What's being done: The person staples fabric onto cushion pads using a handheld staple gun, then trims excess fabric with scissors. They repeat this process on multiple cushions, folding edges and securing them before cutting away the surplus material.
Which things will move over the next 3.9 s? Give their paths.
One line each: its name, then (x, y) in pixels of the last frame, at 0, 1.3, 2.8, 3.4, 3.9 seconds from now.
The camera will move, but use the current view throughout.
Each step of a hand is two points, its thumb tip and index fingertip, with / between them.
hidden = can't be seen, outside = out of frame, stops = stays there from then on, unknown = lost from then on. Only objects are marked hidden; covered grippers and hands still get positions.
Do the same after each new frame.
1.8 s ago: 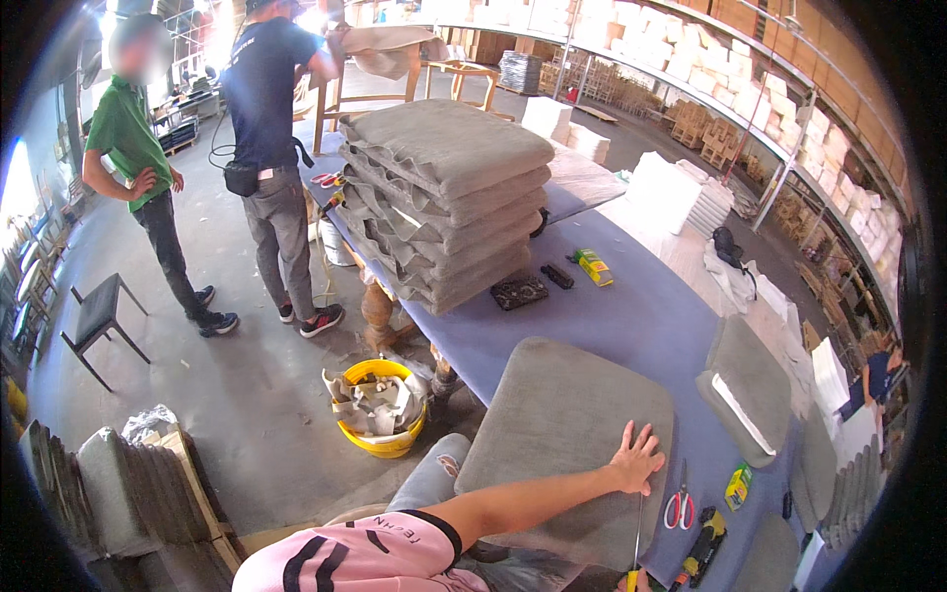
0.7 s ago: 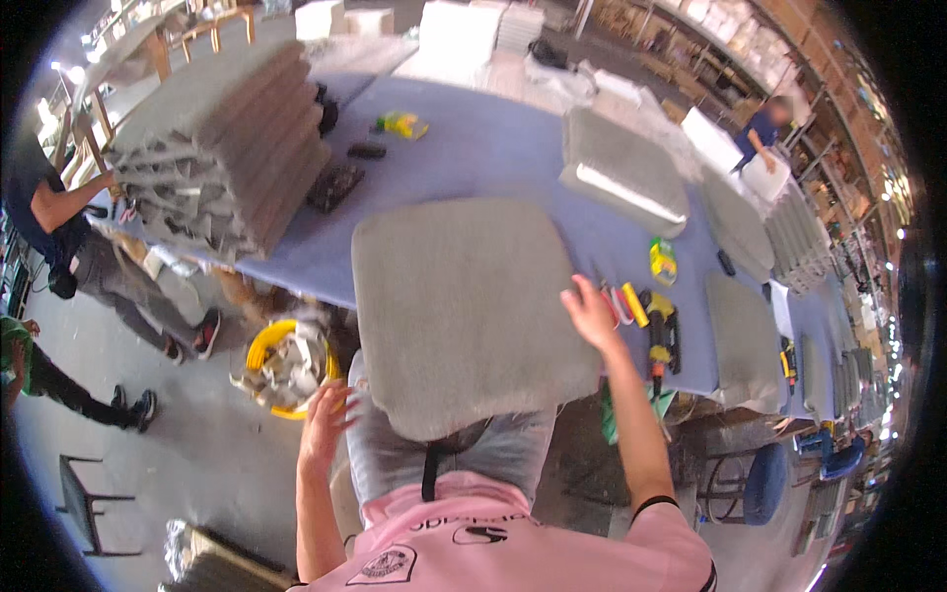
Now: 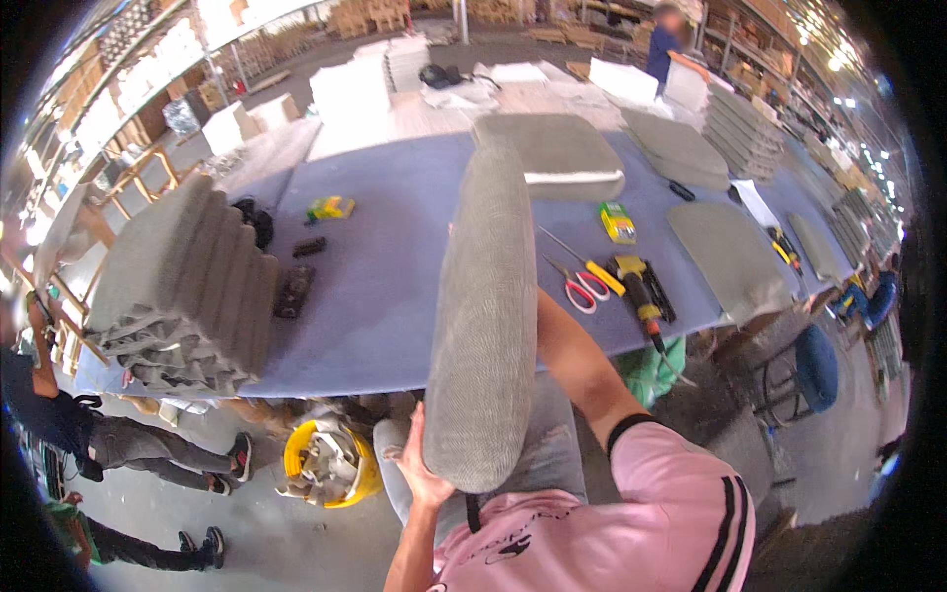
grey fabric-covered cushion pad: (485, 311) (429, 345) (408, 334) (367, 262) (366, 257)
left hand: (466, 453)/(416, 413) (354, 438)/(328, 426) (289, 464)/(331, 445) (373, 178)/(359, 196) (390, 202)/(375, 207)
right hand: (490, 197)/(463, 207) (561, 375)/(562, 369) (473, 305)/(475, 315) (381, 209)/(391, 244) (433, 271)/(443, 280)

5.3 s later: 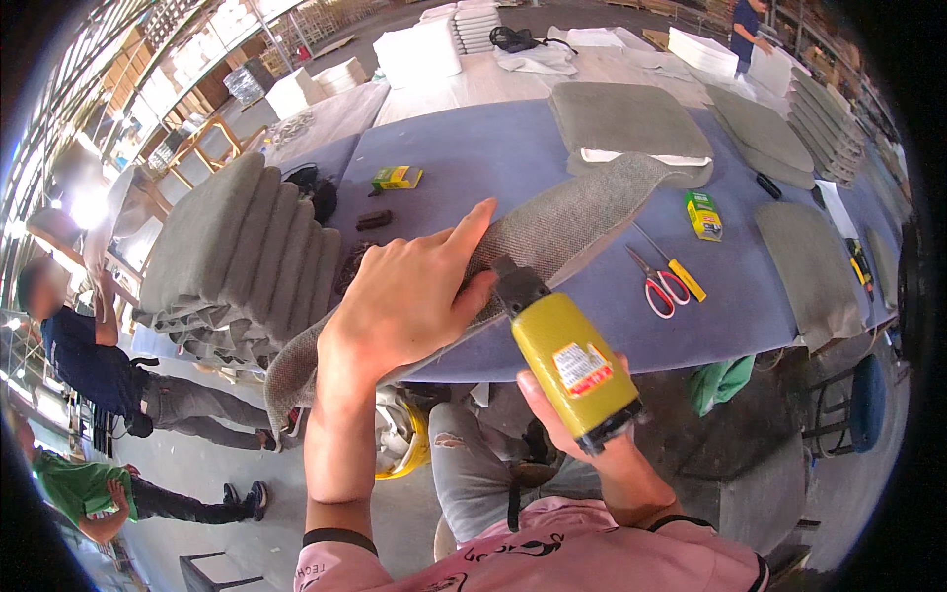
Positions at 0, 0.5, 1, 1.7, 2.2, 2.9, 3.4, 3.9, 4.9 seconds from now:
grey fabric-covered cushion pad: (481, 274) (494, 271) (476, 243) (441, 257) (492, 382) (497, 317) (496, 342) (508, 343) (495, 335)
yellow and black staple gun: (570, 360) (559, 352) (673, 303) (724, 312) stops
red and white scissors: (658, 284) (658, 284) (658, 284) (658, 284) (658, 284) (653, 288) (671, 285) (545, 441) (530, 427)
left hand: (481, 280)/(477, 209) (485, 289)/(492, 217) (405, 303)/(363, 221) (377, 249)/(331, 228) (506, 538)/(486, 501) (437, 430)/(403, 407) (468, 467)/(475, 465) (487, 451)/(497, 460) (485, 461)/(491, 466)
right hand: (518, 388)/(532, 347) (518, 385)/(530, 352) (653, 311)/(659, 297) (603, 366)/(599, 361) (560, 468)/(548, 469) (634, 252)/(645, 250) (671, 297)/(671, 281) (553, 466)/(561, 426) (537, 433)/(539, 412)

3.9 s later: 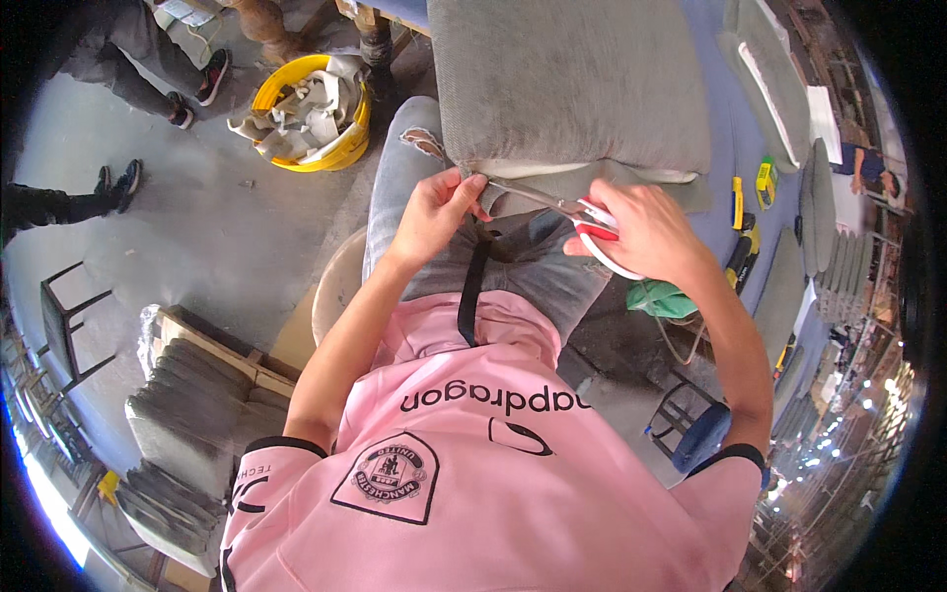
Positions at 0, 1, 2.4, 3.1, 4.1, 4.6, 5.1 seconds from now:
grey fabric-covered cushion pad: (570, 86) (569, 67) (556, 89) (553, 104) (553, 100) (562, 87) (560, 89)
red and white scissors: (574, 215) (566, 188) (472, 258) (513, 314) (505, 312) (447, 270) (452, 273)
left hand: (482, 180)/(480, 200) (479, 192)/(474, 203) (427, 192)/(431, 180) (371, 196)/(380, 186) (432, 215)/(410, 239) (442, 221)/(421, 244) (392, 213)/(382, 236)
right hand: (572, 251)/(606, 212) (566, 200)/(587, 179) (465, 265)/(487, 271) (519, 320)/(521, 335) (506, 323)/(507, 337) (444, 276)/(447, 293) (449, 280)/(467, 297)

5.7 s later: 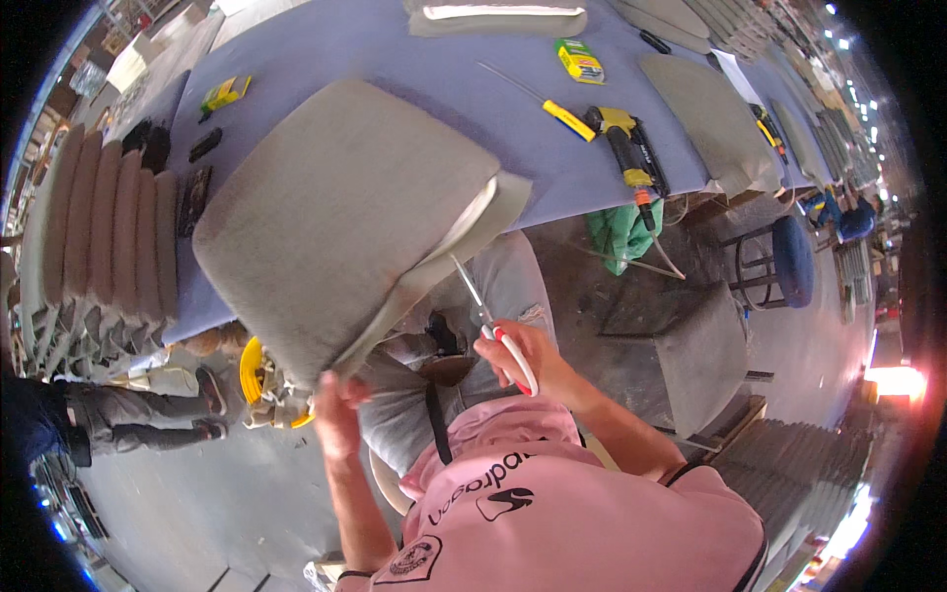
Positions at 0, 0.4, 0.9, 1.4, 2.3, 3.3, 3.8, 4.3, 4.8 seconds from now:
grey fabric-covered cushion pad: (352, 222) (320, 215) (325, 215) (325, 210) (324, 222) (318, 283) (315, 278) (315, 273) (311, 239)
red and white scissors: (493, 329) (506, 336) (433, 379) (431, 335) (455, 354) (469, 344) (488, 365) (489, 367) (551, 326)
left hand: (323, 376)/(346, 389) (343, 337)/(348, 335) (423, 264)/(412, 271) (423, 273)/(411, 285) (416, 315)/(401, 328) (402, 380)/(403, 390) (389, 379)/(395, 366) (401, 339)/(415, 339) (529, 278)/(531, 269)
right hand: (480, 348)/(493, 359) (493, 328)/(475, 358) (411, 374)/(388, 390) (411, 335)/(394, 353) (437, 364)/(446, 389) (467, 350)/(471, 335) (489, 384)/(498, 375) (494, 384)/(501, 375) (532, 338)/(535, 343)

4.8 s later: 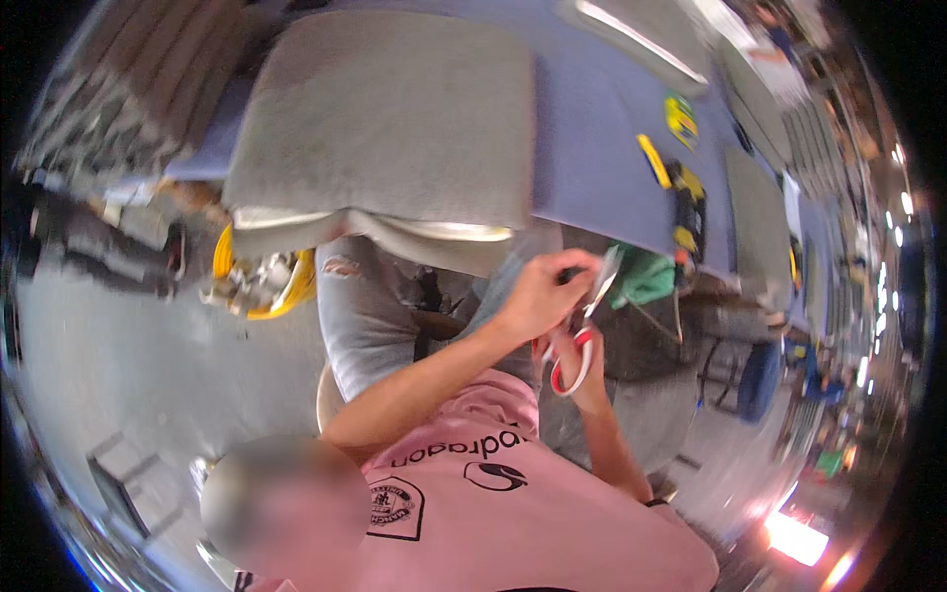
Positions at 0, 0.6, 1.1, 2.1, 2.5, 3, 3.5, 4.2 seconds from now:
grey fabric-covered cushion pad: (388, 133) (408, 127) (410, 128) (390, 96) outside (434, 38) (432, 32) (468, 74)
red and white scissors: (580, 326) (485, 317) (541, 316) (620, 166) stops
left hand: (575, 274)/(578, 268) (483, 248)/(490, 233) (339, 274)/(338, 256) (482, 27)/(436, 27) (696, 111)/(728, 109) (682, 105)/(717, 67) (708, 110)/(694, 89) (714, 119)/(731, 75)
right hand: (554, 328)/(550, 334) (472, 322)/(458, 322) (524, 321)/(528, 314) (522, 162)/(634, 71) (612, 66)/(684, 33) (698, 123)/(742, 97) (703, 126)/(711, 115) (696, 149)/(753, 147)

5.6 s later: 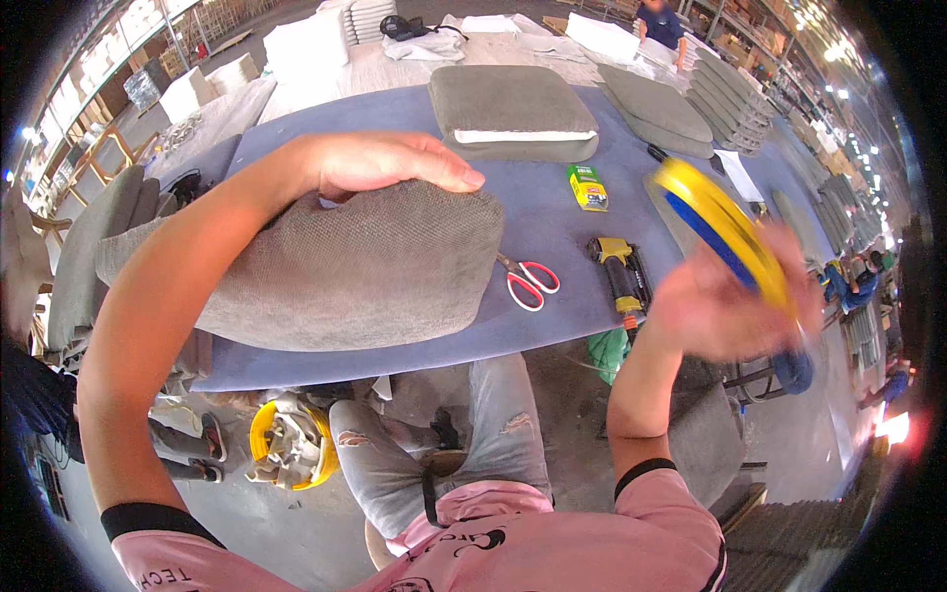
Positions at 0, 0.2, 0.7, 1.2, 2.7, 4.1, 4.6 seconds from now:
grey fabric-covered cushion pad: (333, 269) (324, 272) (336, 274) (340, 283) (362, 382) (368, 360) (371, 385)
yellow-handled screwdriver: (758, 274) (623, 278) (808, 271) (788, 89) (553, 251) (553, 251) hidden
yellow and black staple gun: (620, 277) (620, 277) (620, 277) (620, 277) (605, 321) (612, 255) (603, 264)
left hand: (476, 189)/(477, 208) (470, 183)/(474, 195) (488, 183)/(489, 204) (497, 196)/(495, 218) (494, 332)/(471, 334) (312, 444)/(313, 421) (355, 495)/(278, 464)
right hand: (735, 260)/(752, 248) (646, 314)/(648, 259) (810, 272)/(791, 194) (866, 152)/(835, 79) (592, 319)/(594, 307) (603, 267)/(616, 240) (521, 211)/(503, 221)

